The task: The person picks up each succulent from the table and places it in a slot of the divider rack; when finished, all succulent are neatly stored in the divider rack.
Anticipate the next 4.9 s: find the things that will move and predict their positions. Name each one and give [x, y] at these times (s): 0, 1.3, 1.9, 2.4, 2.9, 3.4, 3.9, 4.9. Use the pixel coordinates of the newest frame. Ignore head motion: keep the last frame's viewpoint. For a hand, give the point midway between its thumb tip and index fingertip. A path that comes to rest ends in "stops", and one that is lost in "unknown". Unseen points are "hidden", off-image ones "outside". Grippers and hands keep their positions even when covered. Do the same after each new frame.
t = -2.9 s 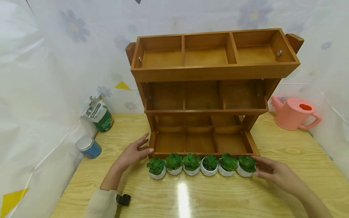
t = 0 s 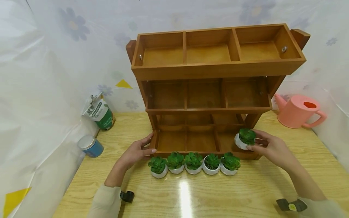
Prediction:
green succulent in white pot: [245, 139] [232, 138] stops
right hand: [250, 138] [236, 137] [240, 137] [247, 143] [244, 158] [237, 162] stops

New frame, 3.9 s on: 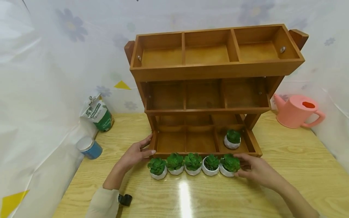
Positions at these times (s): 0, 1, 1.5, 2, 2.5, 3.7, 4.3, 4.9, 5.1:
green succulent in white pot: [230, 165] [233, 165] [233, 162] [228, 151] [217, 140] [200, 135] [196, 138] stops
right hand: [233, 165] [235, 165] [237, 161] [232, 151] [222, 139] [203, 134] [200, 137] [203, 135] [206, 134]

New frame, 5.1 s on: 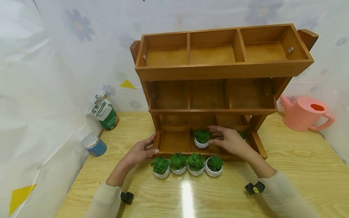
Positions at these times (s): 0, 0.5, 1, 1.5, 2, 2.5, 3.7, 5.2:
small dark succulent in white pot: [214, 166] [214, 166] [214, 166] [214, 166] [214, 166] [214, 169] [212, 154] [178, 137]
right hand: [210, 135] [225, 139] [231, 154] [224, 161] [220, 165] [215, 167] [215, 153] [179, 136]

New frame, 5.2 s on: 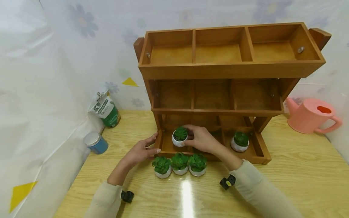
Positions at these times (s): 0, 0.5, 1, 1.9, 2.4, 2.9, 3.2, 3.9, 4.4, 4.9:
small dark succulent in white pot: [180, 137] [174, 141] stops
right hand: [182, 136] [175, 140] [174, 139] [198, 141] [213, 157] [210, 163] [207, 164] [203, 165] [201, 167] [199, 169]

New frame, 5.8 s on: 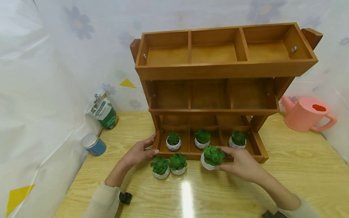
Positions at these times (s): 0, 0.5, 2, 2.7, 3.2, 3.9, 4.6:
leafy succulent in white pot: [212, 157] [230, 139] [248, 94] [249, 98] stops
right hand: [215, 158] [234, 141] [253, 96] [255, 98] [264, 106] [216, 143] [190, 163]

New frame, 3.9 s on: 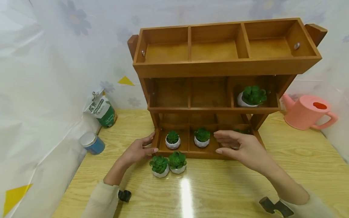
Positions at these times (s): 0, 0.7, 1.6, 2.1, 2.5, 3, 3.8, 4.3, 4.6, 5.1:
green succulent in white pot: [177, 162] [177, 162] [177, 165] [177, 165] [179, 165] [187, 150] [212, 106] [211, 91] [206, 94] [210, 97]
right hand: [216, 143] [190, 162] [183, 165] [180, 164] [181, 164] [191, 150] [217, 106] [215, 90] [211, 93] [212, 95]

